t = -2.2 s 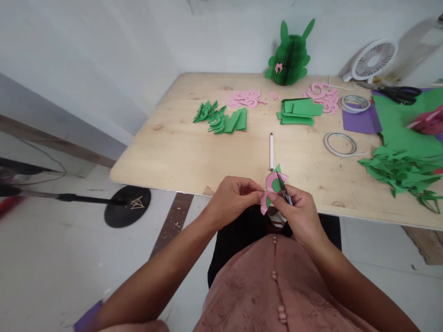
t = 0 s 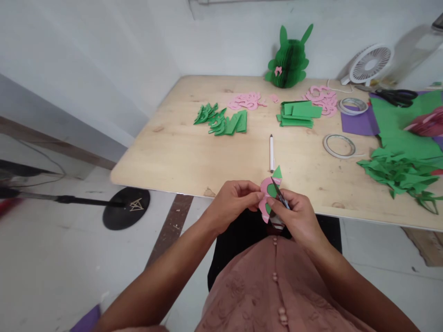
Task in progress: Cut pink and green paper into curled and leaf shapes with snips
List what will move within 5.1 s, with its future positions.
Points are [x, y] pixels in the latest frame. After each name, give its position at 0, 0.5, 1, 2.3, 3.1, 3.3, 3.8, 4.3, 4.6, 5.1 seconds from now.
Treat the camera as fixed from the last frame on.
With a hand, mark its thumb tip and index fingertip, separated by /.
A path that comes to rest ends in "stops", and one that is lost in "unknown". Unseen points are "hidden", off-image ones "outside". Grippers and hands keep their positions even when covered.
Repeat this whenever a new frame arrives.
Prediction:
small thread snips: [281, 196] [280, 198] [278, 199] [287, 192] [294, 181] stops
left hand: [269, 196]/[267, 199] [270, 192]/[267, 200] [269, 189]/[267, 198] [267, 204]/[264, 209] [270, 206]/[266, 212] stops
right hand: [267, 199]/[270, 210] [266, 201]/[268, 212] [265, 202]/[267, 211] [273, 193]/[271, 199] [280, 184]/[292, 199] [280, 184]/[292, 199] [280, 184]/[289, 196] [280, 183]/[289, 196] [280, 184]/[287, 195] [280, 182]/[284, 192]

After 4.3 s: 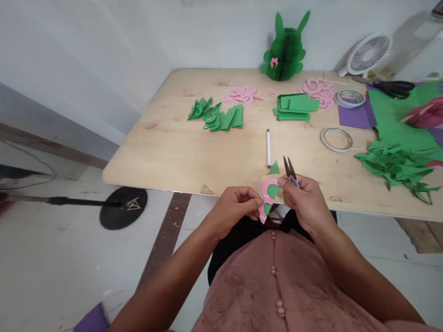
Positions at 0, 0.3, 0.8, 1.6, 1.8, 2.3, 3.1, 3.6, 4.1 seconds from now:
curled pink and green paper cutout: [268, 198] [268, 199] [267, 198] [261, 181] [262, 181] [262, 179] stops
small thread snips: [292, 175] [292, 176] [293, 175] [274, 209] [274, 207] [274, 205] stops
left hand: [268, 201]/[264, 207] [269, 202]/[265, 208] [267, 201]/[264, 208] [261, 186]/[259, 191] [262, 185]/[259, 191] [262, 183]/[260, 188] [264, 183]/[261, 187] stops
right hand: [277, 179]/[286, 192] [277, 179]/[285, 190] [277, 177]/[281, 188] [275, 208]/[268, 222] [274, 206]/[265, 220] [275, 204]/[267, 219] stops

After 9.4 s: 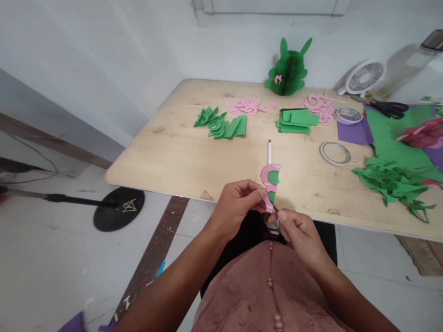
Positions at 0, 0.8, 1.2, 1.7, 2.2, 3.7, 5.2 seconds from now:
left hand: [269, 192]/[267, 197] [271, 192]/[268, 198] [273, 191]/[269, 198] [273, 192]/[270, 199] [275, 191]/[271, 197] stops

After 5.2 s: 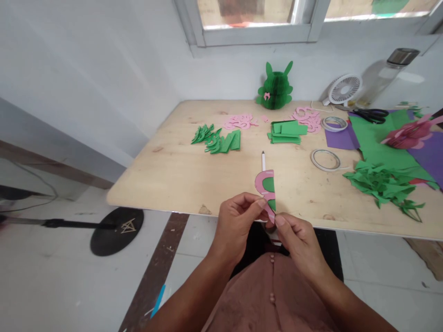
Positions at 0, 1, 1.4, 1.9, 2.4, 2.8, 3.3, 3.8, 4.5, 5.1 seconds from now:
curled pink and green paper cutout: [267, 195] [267, 194] [264, 198] [264, 203] [266, 204] [266, 205] [266, 208] stops
left hand: [269, 200]/[267, 207] [267, 199]/[266, 207] [264, 201]/[262, 209] [263, 205]/[260, 212] [266, 206]/[261, 212] [265, 207]/[262, 212] [267, 210]/[262, 215] stops
right hand: [275, 216]/[269, 232] [276, 215]/[268, 231] [283, 223]/[276, 237] [280, 219]/[279, 237] [279, 218]/[278, 235] [279, 219]/[277, 235] [279, 219]/[278, 240] stops

